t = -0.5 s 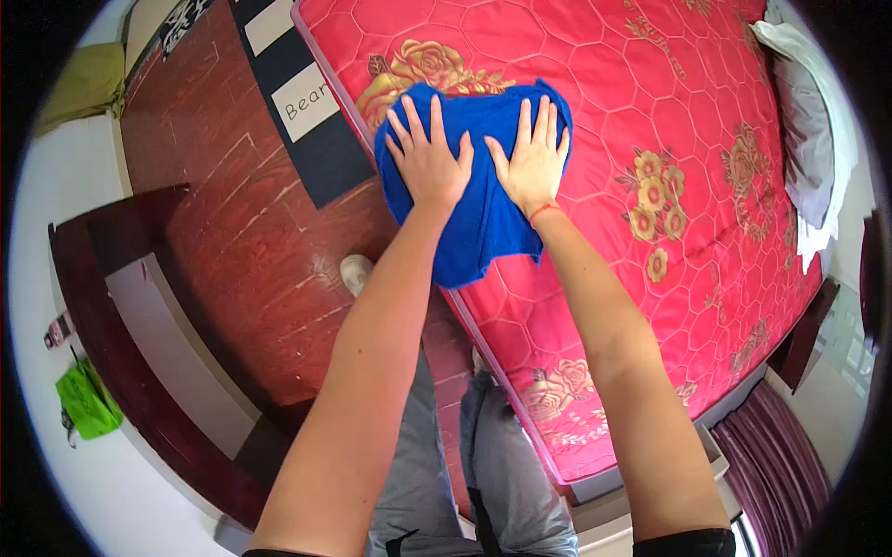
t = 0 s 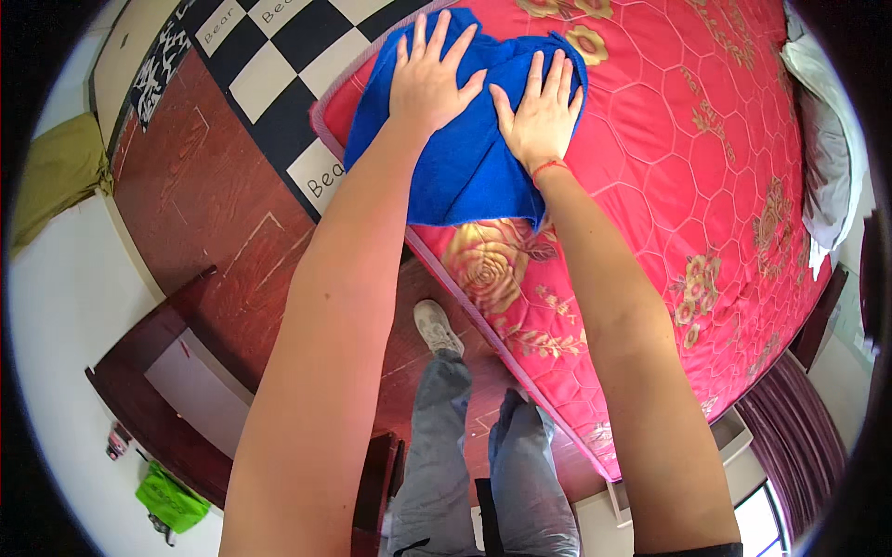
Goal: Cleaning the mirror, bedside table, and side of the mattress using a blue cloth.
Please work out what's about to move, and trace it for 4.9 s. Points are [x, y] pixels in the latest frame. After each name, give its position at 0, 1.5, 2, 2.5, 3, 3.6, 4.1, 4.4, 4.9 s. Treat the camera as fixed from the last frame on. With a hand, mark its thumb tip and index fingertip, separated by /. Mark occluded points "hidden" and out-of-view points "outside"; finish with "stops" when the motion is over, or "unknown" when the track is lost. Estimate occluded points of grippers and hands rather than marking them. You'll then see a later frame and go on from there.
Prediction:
blue cloth: [467, 139] [471, 110] [458, 103] [448, 81] [440, 48] [499, 33] [499, 33] [499, 33] [469, 40]
left hand: [481, 74]/[475, 28] [491, 90]/[506, 52] [444, 102]/[462, 52] [414, 109]/[446, 72] [351, 58]/[412, 49] unknown
right hand: [493, 86]/[544, 51] [501, 105]/[548, 99] [481, 97]/[535, 115] [457, 96]/[513, 120] [412, 123]/[468, 142] unknown

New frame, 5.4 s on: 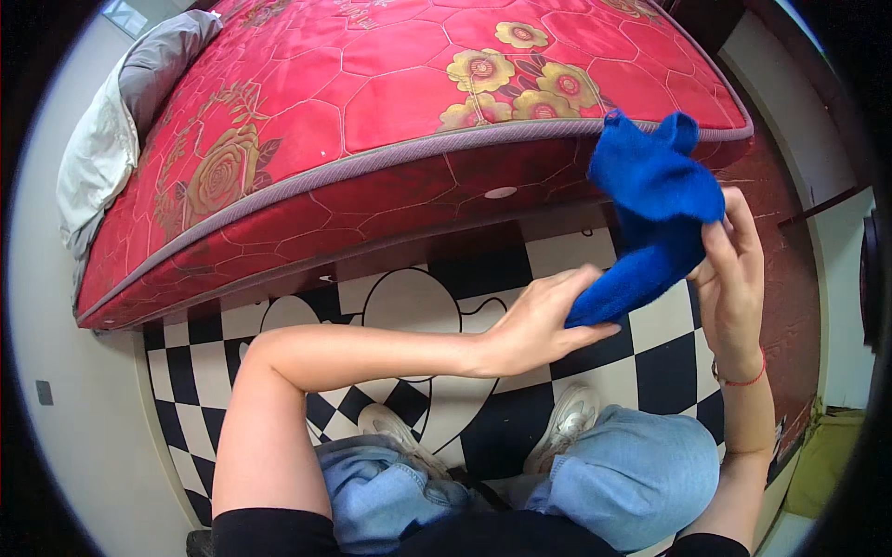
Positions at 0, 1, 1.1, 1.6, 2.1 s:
blue cloth: [652, 209] [503, 209] [505, 201] [539, 223] [610, 215]
left hand: [608, 337]/[608, 281] [471, 239]/[499, 208] [479, 231]/[478, 180] [479, 240]/[516, 220] [569, 215]/[597, 204]
right hand: [713, 213]/[698, 205] [524, 236]/[511, 210] [523, 216]/[506, 186] [560, 236]/[558, 218] [641, 208]/[654, 203]

